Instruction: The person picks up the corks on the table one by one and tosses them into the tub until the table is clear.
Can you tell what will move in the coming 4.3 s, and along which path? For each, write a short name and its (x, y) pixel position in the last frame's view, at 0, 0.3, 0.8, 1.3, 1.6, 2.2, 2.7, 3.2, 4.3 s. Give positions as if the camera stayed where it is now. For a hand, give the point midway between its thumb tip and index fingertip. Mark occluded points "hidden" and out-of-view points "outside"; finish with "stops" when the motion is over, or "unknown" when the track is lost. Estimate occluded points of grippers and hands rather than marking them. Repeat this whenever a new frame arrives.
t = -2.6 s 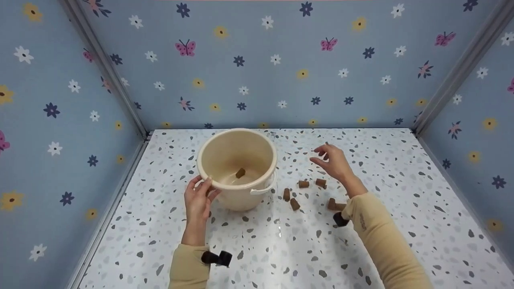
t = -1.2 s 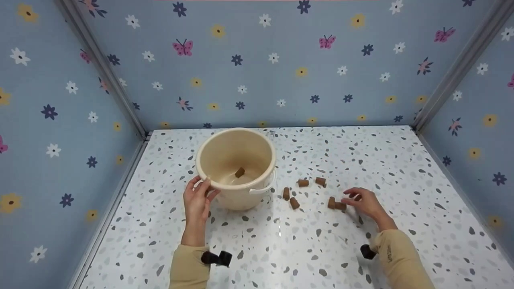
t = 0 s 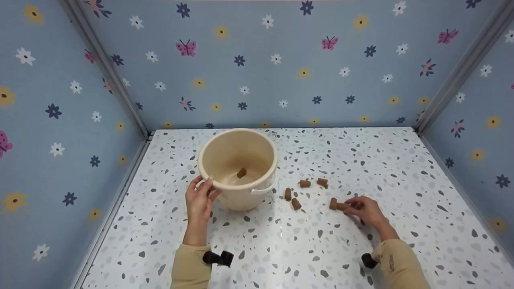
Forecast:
brown cork: (342, 206) (342, 205) (339, 195) (326, 182) (320, 175) (298, 158) (274, 153) (253, 154) (252, 179)
right hand: (339, 203) (339, 201) (334, 193) (324, 179) (316, 172) (294, 156) (271, 152) (251, 153) (261, 156)

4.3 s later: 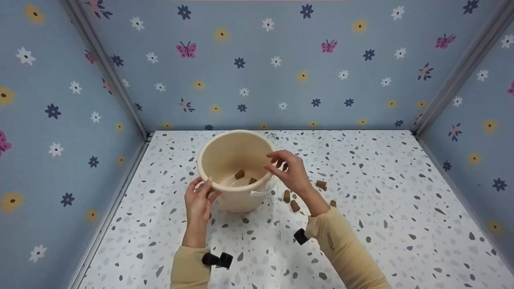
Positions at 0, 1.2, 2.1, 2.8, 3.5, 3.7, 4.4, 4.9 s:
brown cork: (333, 204) (333, 204) (333, 204) (333, 204) (333, 206) (333, 206) (328, 198) (322, 187)
right hand: (260, 157) (292, 178) (319, 188) (327, 198) (327, 201) (327, 202) (322, 194) (315, 182)

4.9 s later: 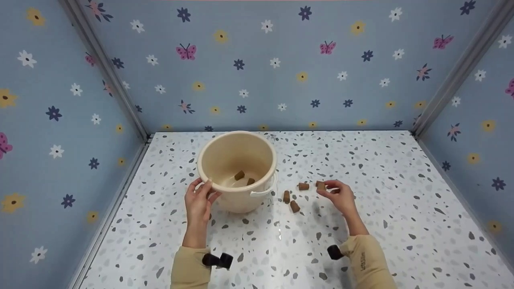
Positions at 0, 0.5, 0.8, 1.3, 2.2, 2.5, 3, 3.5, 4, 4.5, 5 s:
brown cork: (321, 187) (309, 173) (303, 168) (283, 160) (254, 159) (250, 164) (234, 183) hidden hidden hidden hidden
right hand: (315, 183) (305, 171) (297, 166) (277, 158) (248, 156) (245, 157) (252, 155) (265, 153) (279, 155) (292, 162) (303, 167)

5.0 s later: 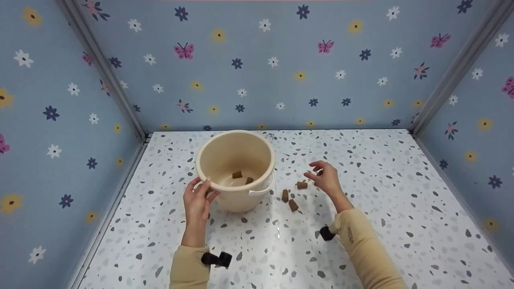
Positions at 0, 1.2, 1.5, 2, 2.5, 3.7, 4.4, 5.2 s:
brown cork: (319, 184) (319, 184) (319, 183) (319, 183) (318, 184) (304, 158) (275, 152) (249, 171)
right hand: (301, 166) (317, 179) (317, 180) (316, 180) (314, 181) (300, 156) (272, 150) (247, 150)

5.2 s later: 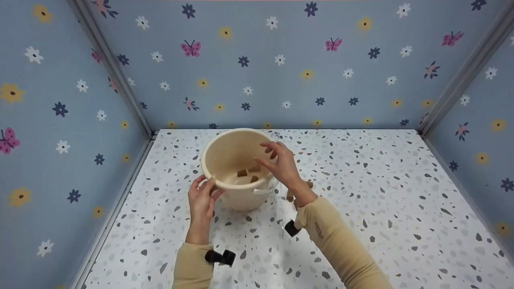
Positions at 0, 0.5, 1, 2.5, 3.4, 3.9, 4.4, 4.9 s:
brown cork: (254, 169) (236, 182) stops
brown cork: (310, 185) (310, 185) (310, 185) (310, 185) (307, 187) (308, 186) (306, 177) (301, 165)
right hand: (253, 148) (265, 143) (284, 146) (301, 174) (302, 184) (302, 184) (301, 175) (295, 164)

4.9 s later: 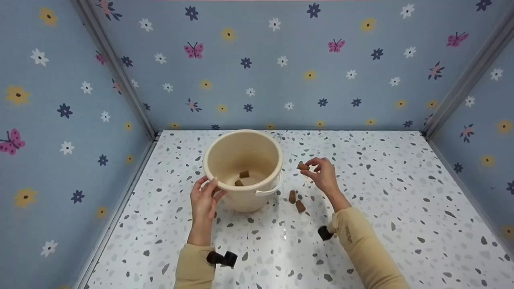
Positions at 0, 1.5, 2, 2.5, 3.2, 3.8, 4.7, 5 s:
brown cork: (303, 166) (259, 159) (254, 182) hidden hidden hidden hidden hidden
right hand: (297, 165) (252, 157) (250, 151) (262, 150) (280, 164) (289, 179) (291, 195) (292, 200)

